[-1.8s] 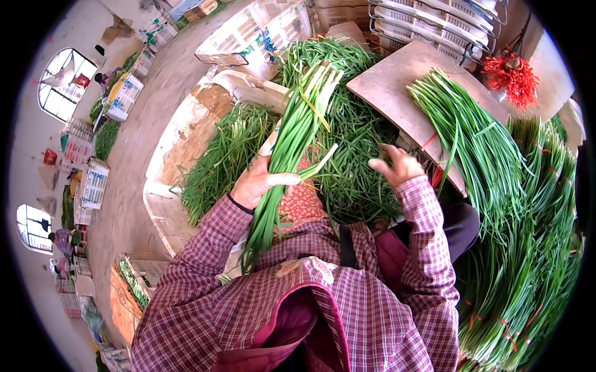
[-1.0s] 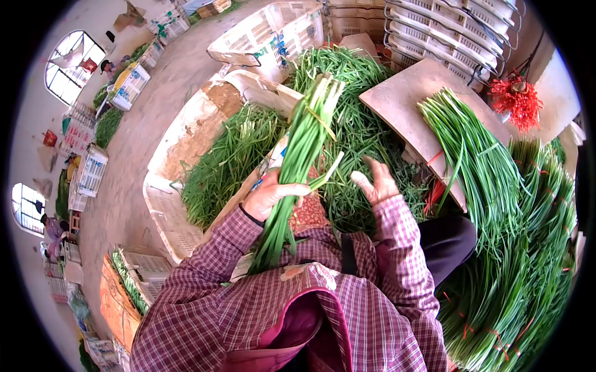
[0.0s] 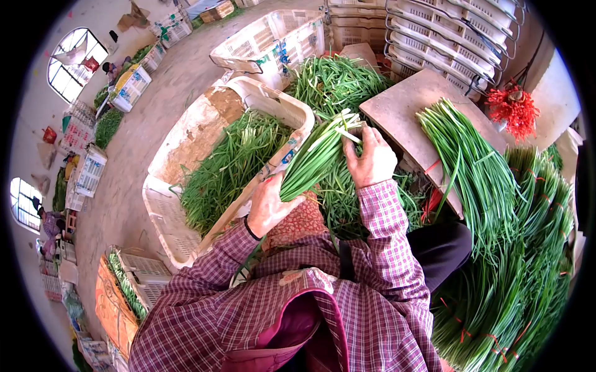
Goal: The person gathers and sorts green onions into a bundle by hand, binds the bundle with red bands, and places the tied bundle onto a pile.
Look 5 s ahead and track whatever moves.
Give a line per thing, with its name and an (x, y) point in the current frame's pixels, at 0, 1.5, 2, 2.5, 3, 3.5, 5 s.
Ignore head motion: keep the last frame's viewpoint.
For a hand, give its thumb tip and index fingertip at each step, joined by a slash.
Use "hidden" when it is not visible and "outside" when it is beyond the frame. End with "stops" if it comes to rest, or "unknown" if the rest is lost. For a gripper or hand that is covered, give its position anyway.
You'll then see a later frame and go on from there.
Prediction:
bunch of green onions: (309, 166) (278, 176) (279, 183) (283, 185) (301, 185) (289, 184) (277, 189)
left hand: (303, 198)/(294, 174) (264, 194)/(259, 176) (256, 191)/(255, 177) (254, 192)/(259, 178) (280, 208)/(280, 182) (288, 216)/(291, 174) (269, 219)/(274, 202)
right hand: (346, 139)/(357, 132) (332, 166)/(327, 153) (380, 144)/(385, 136) (373, 146)/(378, 140) (356, 162)/(357, 155) (365, 171)/(345, 158) (408, 154)/(412, 150)

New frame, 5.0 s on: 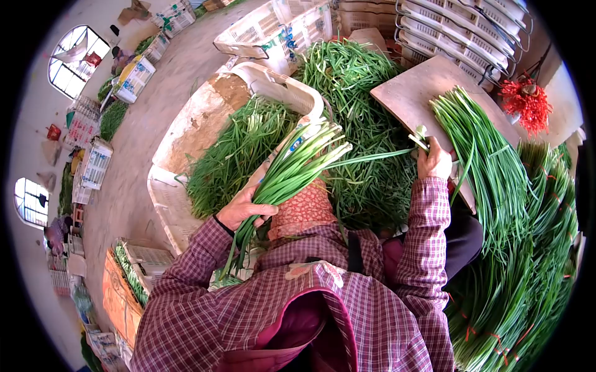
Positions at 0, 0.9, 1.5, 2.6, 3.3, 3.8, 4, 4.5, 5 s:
bunch of green onions: (284, 179) (282, 176) (254, 166) (316, 185) (323, 183) (312, 180) (307, 172) (314, 180) (317, 188)
left hand: (275, 210)/(280, 192) (277, 209)/(278, 174) (250, 201)/(256, 196) (311, 222)/(312, 214) (315, 226)/(315, 219) (307, 221)/(309, 214) (301, 215)/(303, 207) (305, 219)/(317, 207) (292, 170)/(297, 126)
right hand: (421, 143)/(425, 139) (330, 139)/(329, 138) (368, 141)/(381, 124) (339, 144)/(361, 122) (349, 149)/(363, 131) (386, 136)/(379, 135) (353, 156)/(351, 150) (382, 122)/(342, 119) (333, 124)/(337, 104)

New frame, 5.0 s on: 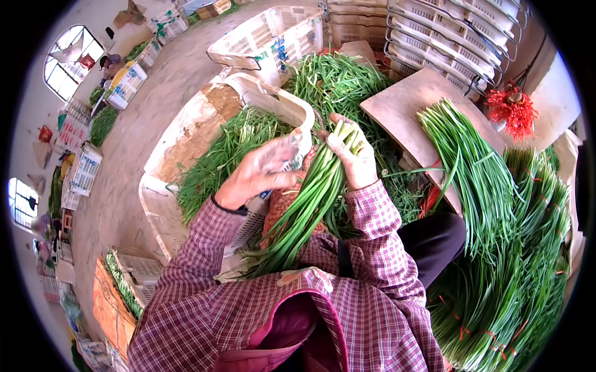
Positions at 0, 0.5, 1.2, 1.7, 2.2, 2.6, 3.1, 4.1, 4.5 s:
bunch of green onions: (312, 197) (310, 195) (280, 157) (339, 196) (340, 189) (334, 127) (339, 155) (319, 175) (327, 191)
left hand: (289, 180)/(293, 139) (328, 144)/(339, 134) (296, 86)/(310, 83) (346, 141)/(352, 131) (362, 151)/(365, 131) (314, 75)/(322, 77) (265, 90)/(312, 87) (335, 142)/(344, 119) (339, 158)/(355, 144)
right hand: (328, 137)/(331, 117) (344, 125)/(332, 118) (379, 106)/(382, 99) (341, 121)/(363, 99) (340, 108)/(338, 82) (322, 143)/(352, 102) (341, 174)/(312, 157) (387, 74)/(389, 70) (311, 114)/(314, 110)

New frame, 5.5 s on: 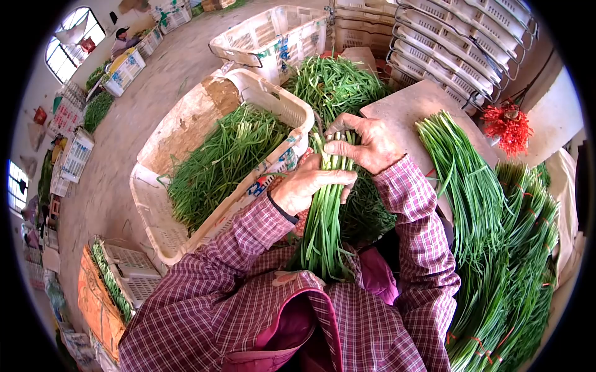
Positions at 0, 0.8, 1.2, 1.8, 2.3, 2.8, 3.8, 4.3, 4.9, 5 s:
bunch of green onions: (327, 203) (325, 206) (327, 206) (324, 210) (322, 211) (324, 208) (263, 97) (276, 94) (276, 112) (278, 115)
left hand: (350, 178)/(354, 165) (348, 183)/(350, 169) (352, 186)/(354, 167) (351, 191)/(353, 177) (342, 185)/(347, 179) (348, 187)/(352, 169) (193, 29)/(197, 37) (243, 38)/(250, 46) (283, 62)/(280, 55) (291, 66)/(287, 59)
right hand: (326, 150)/(330, 132) (338, 157)/(336, 140) (347, 128)/(344, 112) (340, 165)/(345, 147) (334, 160)/(341, 151) (366, 119)/(370, 127) (392, 163)/(396, 156) (287, 134)/(301, 122) (339, 140)/(344, 142) (348, 147)/(353, 149)

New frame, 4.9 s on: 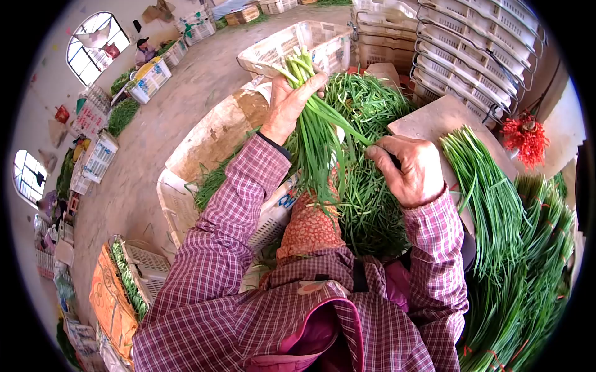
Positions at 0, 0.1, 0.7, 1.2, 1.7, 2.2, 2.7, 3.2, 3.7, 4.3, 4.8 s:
bunch of green onions: (315, 126) (317, 128) (328, 138) (320, 133) (318, 130) (296, 134) (327, 131) (320, 139) (307, 135) (305, 148) (304, 156)
left hand: (322, 78)/(318, 72) (330, 83)/(326, 76) (283, 60)/(286, 68) (245, 60)/(251, 59) (261, 60)/(266, 58) (273, 72)/(274, 70) (294, 69)/(300, 68) (325, 90)/(323, 91) (225, 71)/(231, 71) (219, 87)/(226, 81) (241, 98)/(245, 92)
right hand: (376, 153)/(380, 154) (384, 159)/(388, 160) (392, 215)/(402, 217) (403, 187)/(405, 179) (361, 159)/(365, 149) (439, 185)/(443, 191) (339, 154)/(345, 148) (400, 159)/(406, 160) (440, 188)/(442, 178) (406, 160)/(407, 159) (383, 166)/(384, 162)

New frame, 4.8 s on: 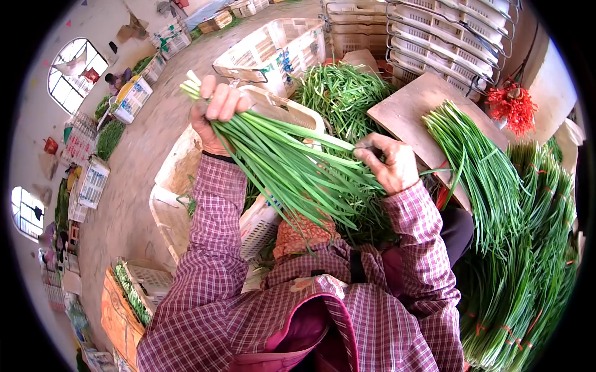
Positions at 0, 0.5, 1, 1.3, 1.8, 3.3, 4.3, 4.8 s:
bunch of green onions: (272, 153) (275, 152) (307, 125) (340, 149) (298, 154) (509, 147) (496, 157) (496, 157)
left hand: (201, 107)/(205, 100) (266, 101)/(275, 87) (291, 74)/(298, 77) (261, 83)/(313, 77) (280, 79)/(288, 77) (391, 141)/(396, 110) (451, 156)/(478, 127) (452, 153)/(481, 129)
right hand: (359, 152)/(360, 149) (467, 123)/(469, 123) (304, 159)/(333, 111) (337, 158)/(324, 149) (329, 154)/(353, 113) (502, 150)/(506, 127) (531, 255)/(537, 241) (466, 157)/(470, 141)

